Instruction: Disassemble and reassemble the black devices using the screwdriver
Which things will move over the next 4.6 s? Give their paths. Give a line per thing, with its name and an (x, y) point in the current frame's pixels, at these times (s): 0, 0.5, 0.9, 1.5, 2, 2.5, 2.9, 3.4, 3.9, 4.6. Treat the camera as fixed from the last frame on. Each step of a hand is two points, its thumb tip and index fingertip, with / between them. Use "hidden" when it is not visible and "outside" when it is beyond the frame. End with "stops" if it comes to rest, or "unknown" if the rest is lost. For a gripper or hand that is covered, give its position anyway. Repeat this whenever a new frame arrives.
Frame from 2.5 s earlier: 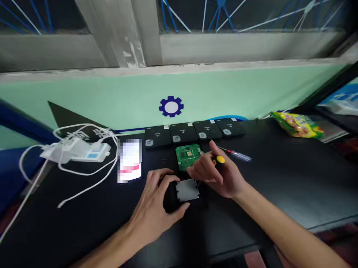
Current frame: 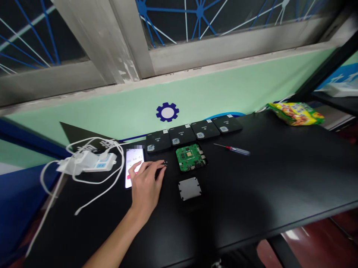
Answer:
yellow and black screwdriver: hidden (233, 135) (183, 157) (182, 166) (183, 167) (183, 166) (182, 167) (179, 171) stops
left hand: (162, 167)/(166, 164) (182, 186)/(181, 180) (186, 203)/(185, 186) (186, 197)/(186, 183) (186, 197)/(185, 181) (186, 197)/(186, 180) (186, 197)/(185, 182) (185, 196)/(184, 185) (186, 196)/(183, 182) (185, 196)/(185, 179)

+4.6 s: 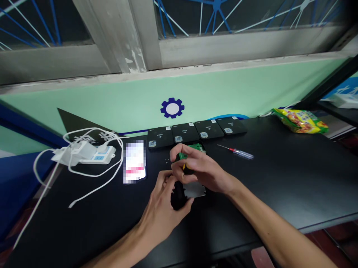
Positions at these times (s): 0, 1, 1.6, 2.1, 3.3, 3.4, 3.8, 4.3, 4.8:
yellow and black screwdriver: (186, 167) (191, 169) (193, 164) (192, 167) (190, 167) (191, 165) (194, 164) (191, 167) (189, 166)
right hand: (182, 156)/(174, 167) (187, 158)/(187, 165) (190, 145)/(186, 167) (186, 147)/(183, 171) (188, 154)/(190, 166) (186, 151)/(188, 173) (191, 151)/(186, 164) (186, 148)/(182, 174) (187, 154)/(187, 174)

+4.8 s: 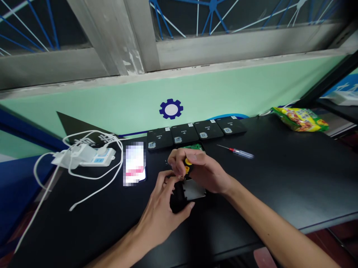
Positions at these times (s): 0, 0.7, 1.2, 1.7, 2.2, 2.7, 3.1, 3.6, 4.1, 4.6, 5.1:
yellow and black screwdriver: (187, 167) (188, 163) (195, 155) (199, 151) (199, 152) (198, 153) (198, 154) (200, 153) (200, 152) (197, 163) (192, 176)
left hand: (188, 200)/(185, 178) (186, 199)/(186, 180) (179, 186)/(184, 187) (173, 182)/(181, 180) (163, 171)/(169, 168) (157, 169)/(168, 164) (160, 168)/(166, 167) (162, 166)/(167, 166) (165, 169)/(168, 167) (187, 200)/(188, 185) (191, 213)/(188, 192)
right hand: (186, 155)/(186, 175) (186, 146)/(185, 169) (196, 134)/(198, 161) (203, 128)/(204, 156) (200, 131)/(202, 157) (197, 135)/(200, 159) (197, 134)/(200, 158) (197, 135)/(199, 156) (199, 135)/(197, 153) (195, 150)/(200, 171) (190, 167)/(194, 187)

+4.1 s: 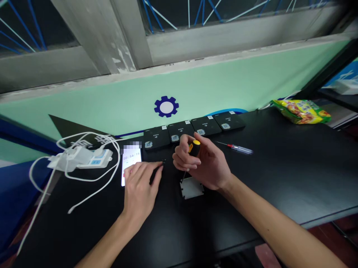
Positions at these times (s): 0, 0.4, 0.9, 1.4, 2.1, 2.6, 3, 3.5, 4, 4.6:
yellow and black screwdriver: (193, 151) (189, 163) (185, 176) (182, 190) (183, 187) (186, 183) (188, 180) (188, 179) (185, 186) (185, 182)
left hand: (161, 170)/(165, 167) (185, 200)/(184, 185) (189, 212)/(186, 191) (188, 204)/(182, 197) (188, 202)/(185, 195) (188, 203)/(184, 193) (190, 203)/(183, 196) (190, 202)/(176, 205) (189, 203)/(178, 202) (188, 203)/(181, 203)
right hand: (191, 133)/(189, 153) (187, 149)/(192, 172) (182, 167)/(187, 188) (181, 196)/(177, 191) (170, 176)/(181, 199) (175, 184)/(180, 181) (176, 166)/(183, 187) (183, 181)/(186, 184) (186, 198)/(181, 182) (173, 168)/(179, 197)

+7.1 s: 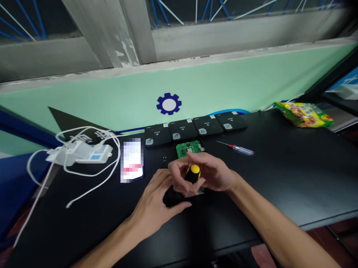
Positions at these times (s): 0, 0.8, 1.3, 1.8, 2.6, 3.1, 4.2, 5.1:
yellow and black screwdriver: (193, 175) (188, 181) (195, 176) (191, 178) (189, 177) (187, 176) (198, 150) (198, 150)
left hand: (186, 201)/(186, 182) (187, 202)/(184, 177) (187, 202)/(188, 187) (187, 202)/(185, 191) (186, 202)/(187, 188) (182, 193)/(187, 190) (175, 183)/(180, 184) (166, 175)/(171, 171)
right hand: (184, 158)/(187, 190) (180, 171)/(175, 183) (187, 157)/(194, 192) (181, 167)/(188, 189) (184, 168)/(185, 178) (178, 153)/(181, 190) (204, 120)/(201, 160) (201, 122)/(202, 159)

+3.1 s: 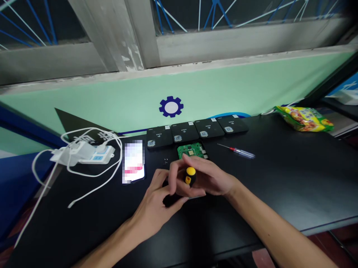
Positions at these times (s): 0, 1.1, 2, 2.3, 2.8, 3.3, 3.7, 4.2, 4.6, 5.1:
yellow and black screwdriver: (190, 177) (200, 152) (200, 152) (200, 153) (199, 153) (199, 153) (199, 153) (199, 153) (199, 153) (202, 152)
left hand: (183, 195)/(189, 192) (177, 185)/(182, 186) (168, 176)/(173, 173) (166, 175)/(171, 174) (161, 175)/(169, 167) (163, 175)/(165, 173) (163, 176)/(165, 170) (163, 176)/(165, 169) (163, 177)/(166, 169) (177, 190)/(183, 184)
right hand: (181, 155)/(184, 191) (207, 124)/(204, 163) (203, 125)/(204, 161) (201, 127)/(203, 163) (200, 127)/(203, 162) (201, 127)/(202, 162) (201, 126)/(202, 162) (203, 125)/(202, 162) (200, 135)/(200, 161) (201, 126)/(190, 151)

